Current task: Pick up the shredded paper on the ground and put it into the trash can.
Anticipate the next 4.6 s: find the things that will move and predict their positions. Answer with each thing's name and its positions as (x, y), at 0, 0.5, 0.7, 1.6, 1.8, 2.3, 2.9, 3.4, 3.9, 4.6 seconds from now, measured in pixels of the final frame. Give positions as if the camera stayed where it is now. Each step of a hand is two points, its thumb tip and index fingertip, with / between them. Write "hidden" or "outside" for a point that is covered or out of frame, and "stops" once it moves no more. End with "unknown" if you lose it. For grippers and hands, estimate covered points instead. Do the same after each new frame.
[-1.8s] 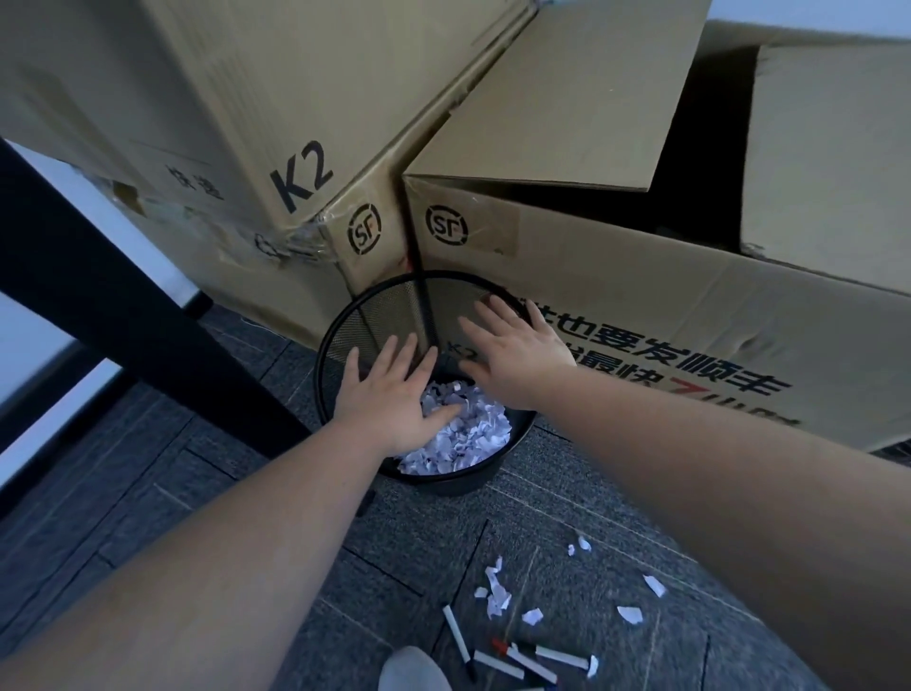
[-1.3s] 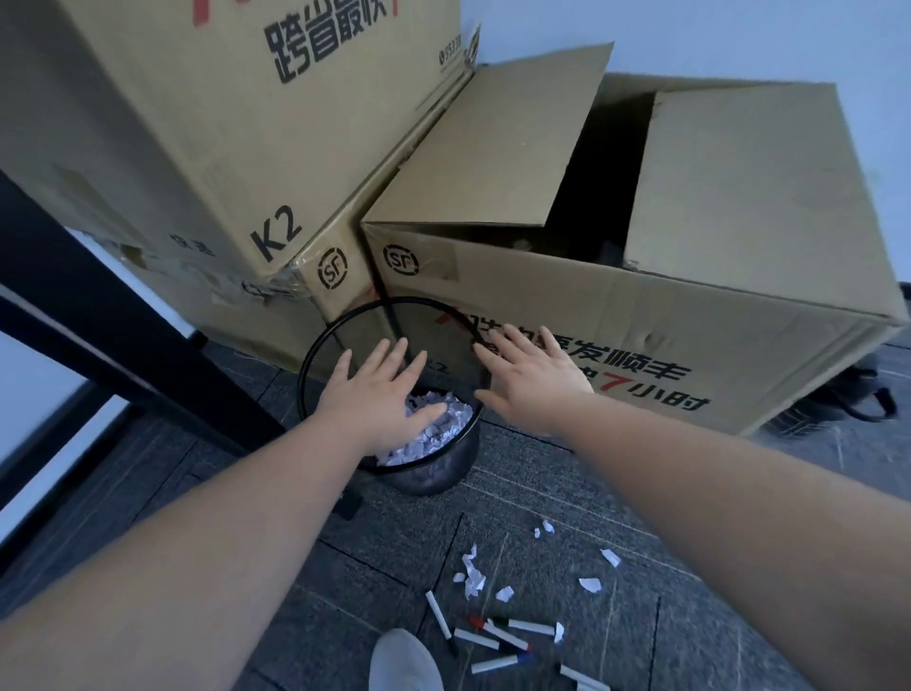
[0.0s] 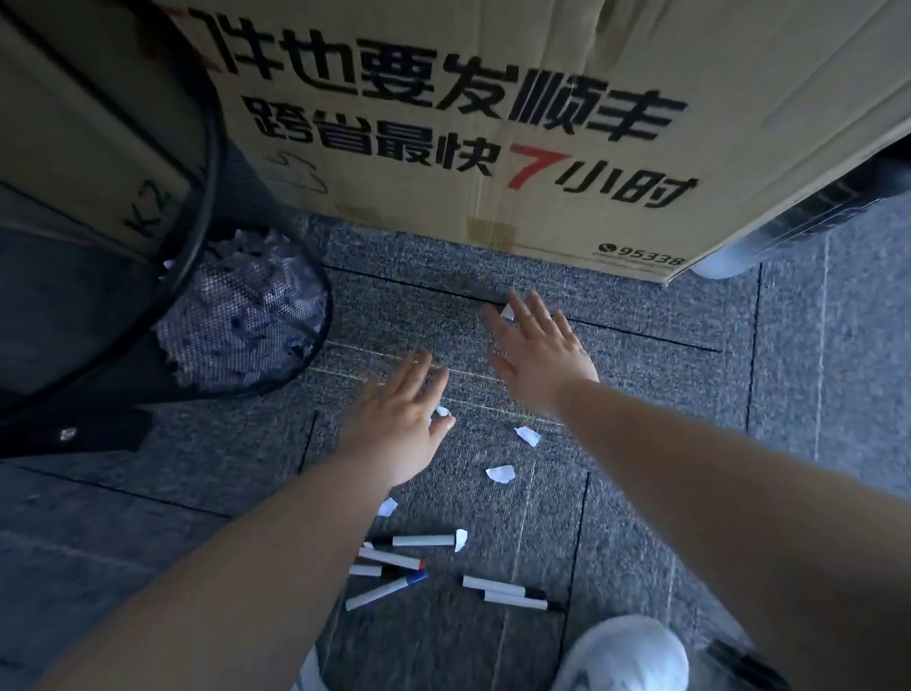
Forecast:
white paper scraps: (332, 480) (332, 480) (332, 480) (332, 480) (332, 480) (339, 467) (344, 494) (346, 491) (341, 487) hidden
white paper scraps: (512, 456) (512, 456) (499, 484) (495, 485) hidden hidden hidden hidden (530, 481) (392, 472)
left hand: (457, 411)/(445, 357) (427, 450)/(449, 395) (422, 451)/(450, 404) (386, 467)/(412, 446) (368, 483)/(391, 461) (348, 480)/(341, 499) (317, 476)/(320, 454) (365, 505)/(323, 475) (323, 488)/(329, 454) (362, 468)/(330, 461)
right hand: (490, 350)/(488, 300) (493, 471)/(486, 433) (499, 469)/(505, 446) (518, 470)/(484, 433) (468, 489)/(480, 458) (512, 493)/(499, 470) (555, 513)/(527, 484) (500, 435)/(510, 431) (549, 462)/(539, 445) (403, 457)/(421, 469)

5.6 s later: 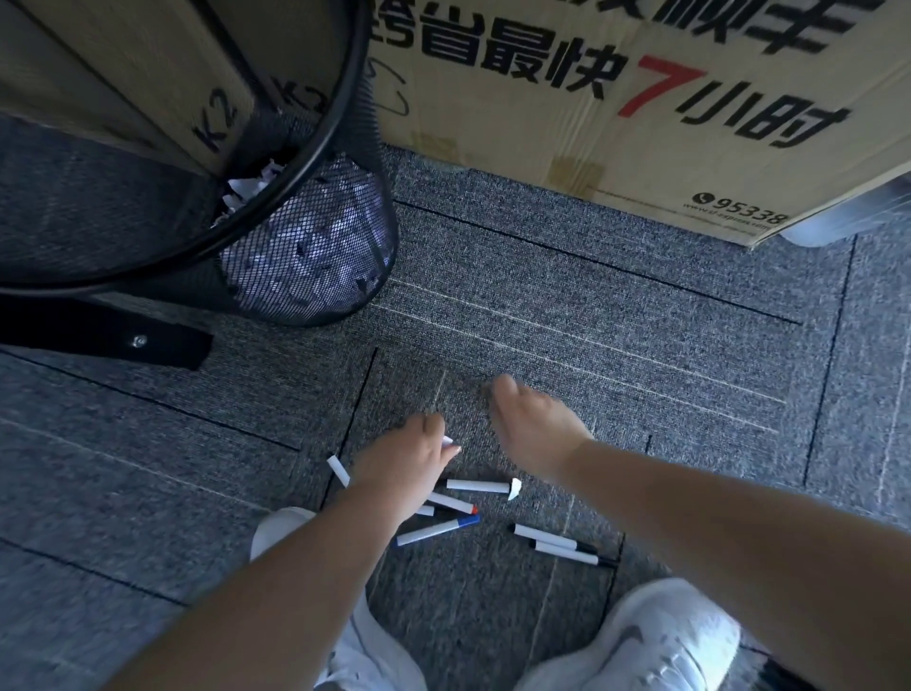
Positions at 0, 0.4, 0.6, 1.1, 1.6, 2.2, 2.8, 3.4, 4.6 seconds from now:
white paper scraps: (446, 440) (403, 452) (382, 458) (381, 459) hidden hidden (403, 462) hidden (311, 429)
white paper scraps: (509, 450) (522, 465) (519, 468) (507, 467) hidden hidden hidden hidden hidden
left hand: (456, 440)/(426, 426) (397, 440)/(407, 436) (348, 446)/(360, 433) (342, 448)/(359, 440) (398, 476)/(368, 460) (369, 471)/(395, 431) (391, 463)/(395, 472) (409, 481)/(409, 483) (303, 431)/(306, 436)
right hand: (495, 403)/(490, 404) (553, 472)/(507, 443) (553, 472)/(513, 447) (503, 506)/(499, 440) (553, 514)/(533, 482) (529, 432)/(526, 429) (542, 478)/(512, 448) (543, 436)/(510, 423) (460, 406)/(428, 391)

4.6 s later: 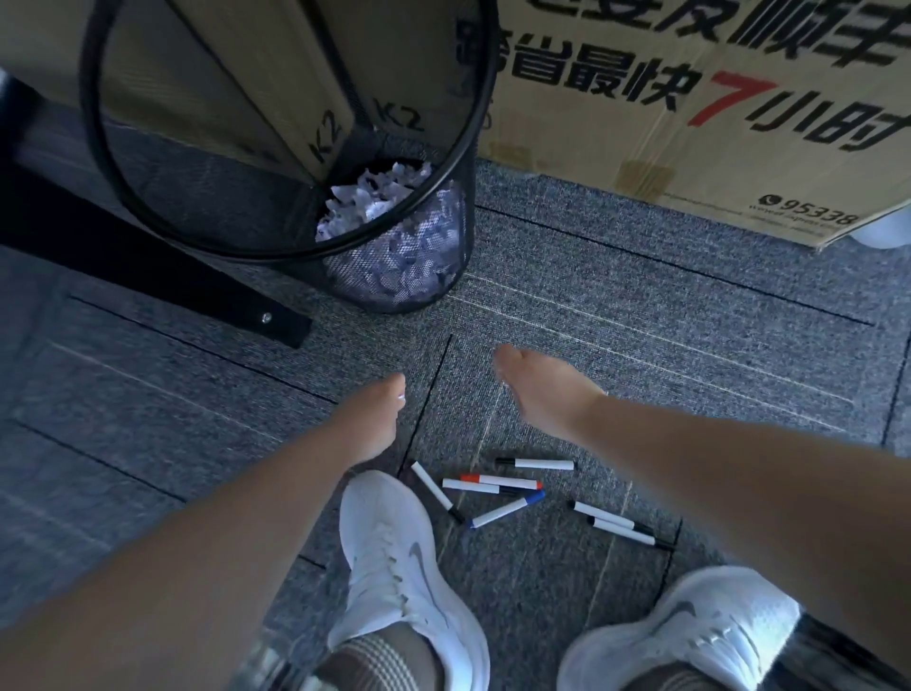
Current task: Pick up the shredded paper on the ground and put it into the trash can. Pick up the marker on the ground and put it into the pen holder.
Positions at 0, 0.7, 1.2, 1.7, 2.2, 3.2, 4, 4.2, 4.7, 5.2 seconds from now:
left hand: (390, 402)/(393, 407) (381, 260)/(397, 242) (262, 96)/(278, 85) (347, 136)/(291, 67) (342, 129)/(277, 54) (327, 119)/(272, 40) (307, 163)/(238, 53) (386, 292)/(315, 163) (478, 491)/(428, 414) (462, 463)/(428, 413)
right hand: (530, 386)/(500, 372) (570, 118)/(529, 102) (404, 30)/(372, 19) (336, 72)/outside (397, 81)/(355, 71) (377, 42)/(363, 81) (368, 99)/(335, 35) (450, 242)/(406, 156) (543, 460)/(508, 407) (537, 462)/(515, 416)

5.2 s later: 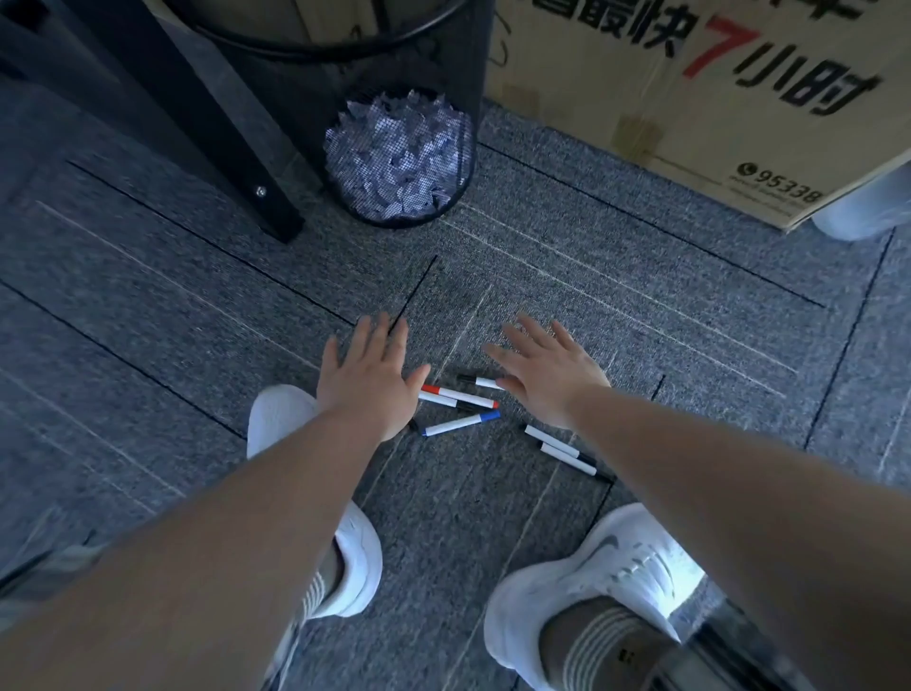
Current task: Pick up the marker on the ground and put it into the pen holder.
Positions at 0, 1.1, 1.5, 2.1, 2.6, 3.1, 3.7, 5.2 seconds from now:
red-capped marker: (461, 396) (461, 396) (461, 396) (461, 396) (461, 396) (461, 396) (451, 371) hidden
blue-capped marker: (461, 423) (461, 423) (461, 423) (461, 423) (461, 423) (477, 419) (394, 336) hidden
black-capped marker: (485, 382) (531, 362) (540, 411) (544, 379) (548, 421) (548, 407) (464, 357) hidden
black-capped marker: (441, 400) (441, 400) (441, 400) (446, 398) (455, 382) (474, 409) (394, 347) hidden
black-capped marker: (555, 443) (555, 443) (555, 443) hidden hidden (558, 408) hidden hidden
black-capped marker: (574, 462) (574, 462) (574, 462) (574, 462) (574, 462) (557, 417) hidden hidden
left hand: (425, 359)/(400, 312) (391, 363)/(390, 346) (448, 365)/(437, 341) (430, 410)/(433, 387) (444, 386)/(439, 374) (478, 430)/(454, 418) (395, 349)/(376, 360) unknown
right hand: (496, 376)/(483, 333) (542, 377)/(534, 361) (546, 423)/(545, 411) (550, 377)/(555, 385) (530, 455)/(552, 420) (553, 420)/(560, 412) (452, 389)/(472, 367) unknown

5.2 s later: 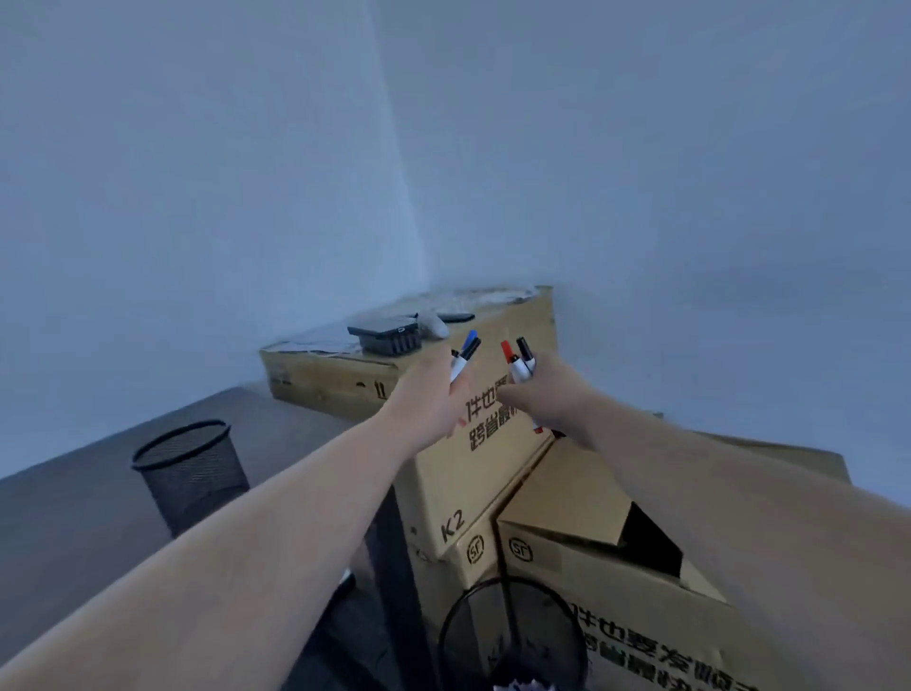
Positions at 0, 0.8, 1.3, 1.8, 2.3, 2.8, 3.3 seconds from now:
red-capped marker: (512, 360) (172, 335) (184, 358) (203, 366) (207, 418) (211, 466) (211, 466)
blue-capped marker: (465, 348) (116, 340) (140, 362) (170, 364) (200, 397) (226, 426) (226, 426)
black-capped marker: (527, 355) (190, 327) (197, 352) (213, 364) (218, 394) hidden hidden
black-capped marker: (454, 356) (106, 359) (131, 381) hidden hidden hidden hidden
black-capped marker: (463, 360) (112, 353) (133, 375) (162, 378) hidden hidden hidden
left hand: (473, 359)/(455, 381) (138, 349)/(125, 376) (149, 370)/(152, 395) (177, 371)/(177, 396) (199, 415)/(181, 398) (158, 440)/(128, 417) (171, 517)/(149, 501)
right hand: (500, 396)/(522, 387) (163, 351)/(173, 354) (169, 374)/(178, 379) (181, 371)/(190, 391) (169, 403)/(196, 379) (252, 433)/(293, 395) (252, 481)/(287, 447)

